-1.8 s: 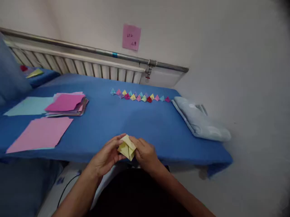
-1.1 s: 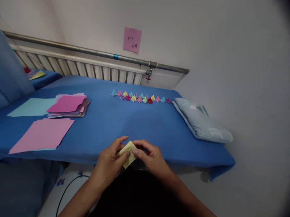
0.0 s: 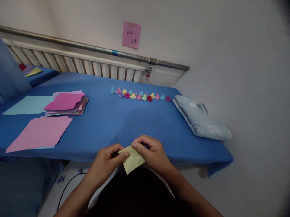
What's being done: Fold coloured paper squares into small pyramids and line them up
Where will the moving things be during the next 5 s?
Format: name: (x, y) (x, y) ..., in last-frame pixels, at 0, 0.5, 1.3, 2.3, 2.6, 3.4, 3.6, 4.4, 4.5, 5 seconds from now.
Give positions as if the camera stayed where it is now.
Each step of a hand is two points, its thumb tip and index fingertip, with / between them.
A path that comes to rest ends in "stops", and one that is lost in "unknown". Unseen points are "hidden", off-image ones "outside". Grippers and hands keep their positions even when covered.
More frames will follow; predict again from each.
yellow folded paper: (132, 159) (128, 154) (131, 148) (131, 144) (130, 146) stops
left hand: (129, 152)/(127, 159) (122, 149)/(121, 155) (129, 145)/(126, 153) (125, 151)/(133, 146) (126, 151)/(133, 149) (126, 157)/(131, 150) (128, 155)/(131, 149) (128, 155)/(130, 149) (128, 154)/(130, 148) (124, 149)/(128, 146)
right hand: (134, 144)/(132, 147) (137, 148)/(135, 156) (136, 144)/(135, 138) (135, 155)/(129, 151) (133, 159)/(129, 150) (138, 160)/(130, 150) (142, 155)/(133, 148) (137, 152)/(134, 148) (137, 150)/(134, 148) (137, 150)/(133, 146)

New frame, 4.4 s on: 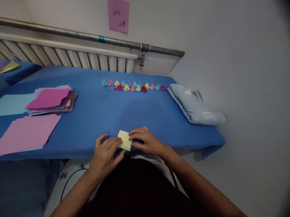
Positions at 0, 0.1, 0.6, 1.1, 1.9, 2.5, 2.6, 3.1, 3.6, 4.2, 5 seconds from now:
left hand: (123, 148)/(124, 142) (123, 147)/(124, 141) (119, 142)/(122, 139) (117, 141)/(120, 140) (116, 140)/(117, 141) (116, 140)/(116, 142) (116, 139)/(116, 142) (115, 140)/(116, 138) (114, 144)/(125, 138) (123, 144)/(124, 138) (120, 144)/(123, 138)
right hand: (132, 144)/(128, 141) (132, 142)/(129, 140) (132, 142)/(128, 138) (132, 138)/(129, 137) (133, 131)/(131, 134) (132, 130)/(133, 133) (132, 130)/(133, 133) (132, 130)/(132, 133) (131, 132)/(133, 131) (134, 132)/(135, 130) (131, 137)/(129, 143)

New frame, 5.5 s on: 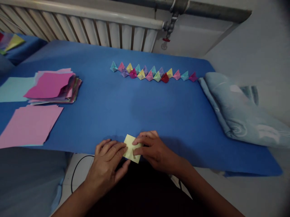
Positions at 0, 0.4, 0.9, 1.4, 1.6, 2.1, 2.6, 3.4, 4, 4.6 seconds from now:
left hand: (126, 157)/(130, 149) (126, 155)/(131, 149) (123, 154)/(126, 150) (121, 153)/(124, 152) (120, 153)/(123, 152) (120, 150)/(122, 152) (120, 149)/(121, 154) (117, 153)/(126, 148) (114, 162)/(128, 152) (126, 140)/(134, 136)
right hand: (142, 150)/(134, 155) (134, 151)/(131, 150) (133, 148)/(131, 150) (132, 146)/(131, 148) (132, 145)/(131, 148) (132, 145)/(132, 147) (132, 144)/(132, 147) (133, 143)/(132, 145) (132, 144)/(133, 146) (137, 145)/(138, 144)

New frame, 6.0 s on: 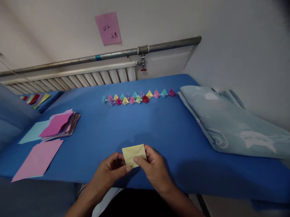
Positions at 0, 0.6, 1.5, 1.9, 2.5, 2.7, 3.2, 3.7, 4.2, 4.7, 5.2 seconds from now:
yellow folded paper: (134, 156) (122, 165) (125, 168) (126, 164) stops
left hand: (131, 165)/(128, 162) (114, 161)/(118, 161) (113, 171)/(120, 167) (115, 170)/(119, 167) (117, 164)/(117, 166) (118, 163)/(118, 166) (118, 163)/(118, 164) (117, 162)/(119, 165) stops
right hand: (136, 157)/(133, 152) (127, 162)/(122, 165) (135, 172)/(132, 173) (135, 168)/(132, 170) (135, 166)/(136, 171) (136, 165)/(137, 170) (135, 166)/(136, 170) (135, 165)/(134, 168) (134, 164)/(133, 167) (126, 170)/(122, 168) (129, 172)/(123, 167)

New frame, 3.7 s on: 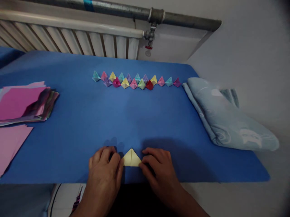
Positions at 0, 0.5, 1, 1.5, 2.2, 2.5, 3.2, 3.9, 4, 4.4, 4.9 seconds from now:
left hand: (120, 158)/(121, 160) (120, 159)/(121, 161) (119, 159)/(120, 161) (119, 159)/(120, 161) (119, 159)/(117, 163) (117, 159)/(113, 164) (124, 171)/(132, 159) (120, 177)/(134, 163) (119, 178)/(134, 163) (117, 181)/(136, 165) (122, 180)/(134, 167)
right hand: (143, 161)/(142, 164) (142, 160)/(141, 162) (135, 168)/(128, 166) (136, 168)/(128, 163) (127, 162)/(129, 166) (129, 161)/(130, 165) (141, 168)/(135, 158) (144, 175)/(137, 164) (145, 176)/(137, 165) (147, 178)/(139, 167) (134, 192)/(132, 167)

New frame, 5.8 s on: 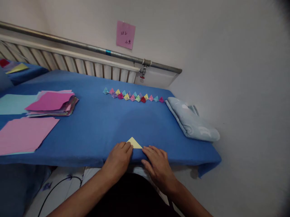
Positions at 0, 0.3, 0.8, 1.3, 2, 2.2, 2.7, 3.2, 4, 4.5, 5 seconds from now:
yellow folded paper: (133, 143) (135, 144) (136, 144) (136, 145) (136, 140) (132, 140) (131, 142) (130, 138) (130, 135) (132, 139) (134, 138)
left hand: (127, 152)/(134, 149) (131, 146)/(131, 146) (131, 145)/(131, 145) (135, 146)/(131, 143) (132, 142)/(132, 143) (128, 138)/(129, 141) (130, 143)/(130, 146) (131, 139)/(130, 141) (128, 137)/(128, 139) (127, 136)/(129, 134) (131, 137)/(132, 135)
right hand: (144, 158)/(141, 150) (149, 155)/(145, 149) (149, 156)/(145, 150) (148, 156)/(145, 151) (148, 156)/(144, 151) (141, 151)/(137, 146) (134, 147)/(131, 144) (135, 144)/(130, 143) (134, 139)/(132, 141) (138, 137)/(133, 133) (139, 135)/(134, 134)

